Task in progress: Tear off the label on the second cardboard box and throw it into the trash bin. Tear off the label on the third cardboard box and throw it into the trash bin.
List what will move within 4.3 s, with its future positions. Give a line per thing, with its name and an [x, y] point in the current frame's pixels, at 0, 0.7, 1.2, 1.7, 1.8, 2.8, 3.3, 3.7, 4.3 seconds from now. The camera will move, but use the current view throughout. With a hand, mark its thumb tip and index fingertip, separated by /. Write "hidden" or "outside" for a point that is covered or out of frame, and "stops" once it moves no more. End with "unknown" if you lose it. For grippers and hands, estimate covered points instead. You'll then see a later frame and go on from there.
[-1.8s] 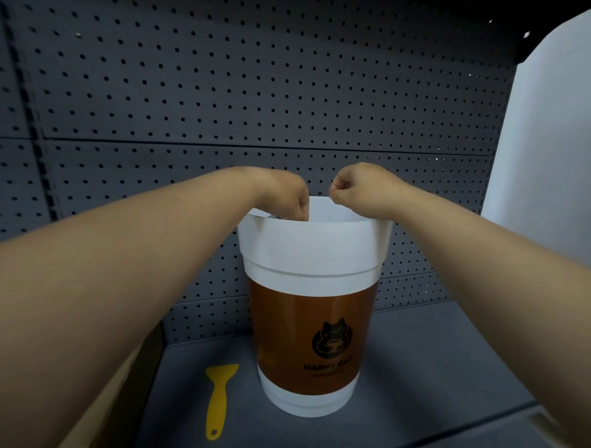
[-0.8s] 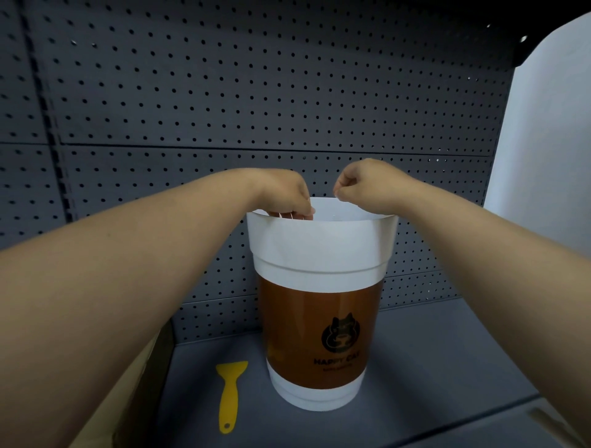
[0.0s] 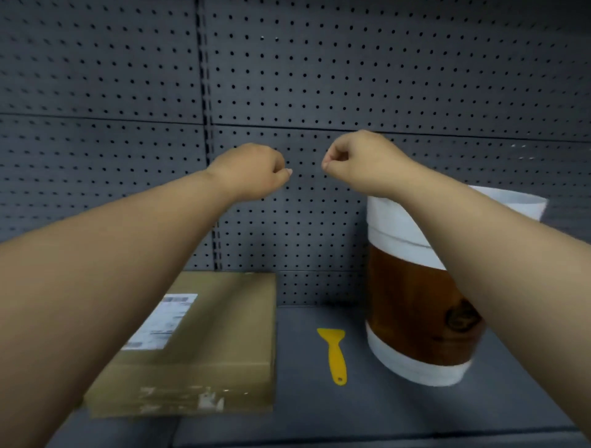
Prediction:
left hand: [289, 165]/[265, 181] [118, 270]/[100, 286] [131, 310]/[145, 305] [128, 310]/[149, 306] [128, 311]/[149, 307] [129, 312]/[149, 309] [128, 313]/[147, 310] [127, 314]/[146, 313] [128, 312]/[150, 308]
right hand: [327, 159]/[331, 167] [195, 273]/[192, 283] [209, 281]/[213, 295] [209, 289]/[201, 298] [205, 289]/[198, 296] [192, 280]/[189, 294] [192, 291]/[187, 292] [185, 285]/[194, 297] [182, 276]/[185, 281]

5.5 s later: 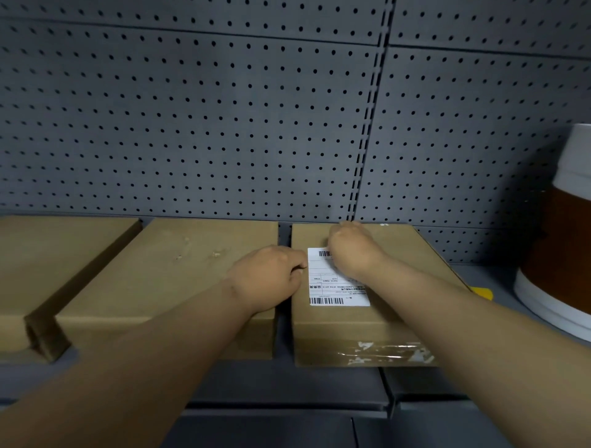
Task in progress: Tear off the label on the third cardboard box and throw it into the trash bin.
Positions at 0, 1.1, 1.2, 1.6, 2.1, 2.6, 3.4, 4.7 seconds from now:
white shipping label: [336, 280] [415, 216] [391, 217] [338, 232] [310, 208] hidden hidden hidden
small barcode label scrap: hidden [349, 260] [349, 260] [349, 260] [349, 260] [348, 258] [347, 258] [376, 184]
left hand: [297, 265]/[303, 269] [299, 266]/[297, 267] [300, 266]/[297, 265] [330, 219]/[328, 207] [281, 183]/[286, 192] [290, 218]/[300, 218] [317, 246]/[312, 244] [315, 247]/[312, 245]
right hand: [343, 250]/[335, 244] [418, 172]/[416, 179] [394, 175]/[390, 181] [355, 175]/[347, 193] [380, 198]/[377, 190] [360, 267]/[353, 264] [356, 258]/[361, 265] [388, 176]/[386, 183]

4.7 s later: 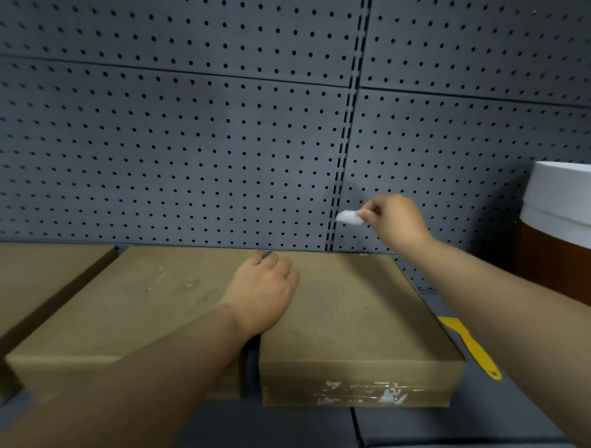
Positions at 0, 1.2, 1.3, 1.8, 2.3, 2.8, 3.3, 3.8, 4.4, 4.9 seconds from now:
left hand: [289, 279]/[286, 277] [264, 258]/[259, 258] [261, 256]/[254, 256] [261, 255]/[253, 252] [263, 260]/[256, 257] [262, 256]/[258, 252] [262, 257]/[257, 249] [259, 261]/[254, 255] [263, 261]/[262, 256] [266, 261]/[268, 256]
right hand: [362, 208]/[360, 215] [294, 289]/[298, 294] [293, 309]/[294, 313] [287, 303]/[288, 305] [277, 310]/[278, 314] [284, 288]/[283, 290] [292, 272]/[294, 274] [303, 284]/[304, 285] [287, 319]/[285, 321] [319, 302]/[320, 303]

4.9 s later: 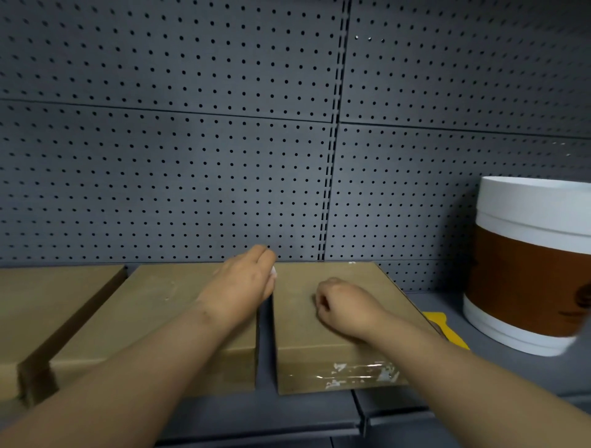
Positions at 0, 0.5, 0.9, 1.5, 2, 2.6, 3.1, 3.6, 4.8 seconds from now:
white shipping label: [273, 272] [269, 268] [266, 267] hidden hidden [265, 268] [264, 269] [316, 251] [554, 187]
left hand: [274, 265]/[274, 262] [270, 259]/[267, 260] [267, 261]/[268, 255] [264, 261]/[265, 261] [261, 258]/[263, 257] [265, 256]/[268, 255] [267, 257]/[271, 255] [317, 240]/[315, 245] [569, 177]/[558, 166]
right hand: [318, 301]/[319, 302] [340, 297]/[342, 300] [299, 319]/[300, 322] [296, 302]/[295, 306] [284, 282]/[285, 286] [292, 287]/[291, 292] [287, 308]/[287, 312] [389, 302]/[387, 304] outside

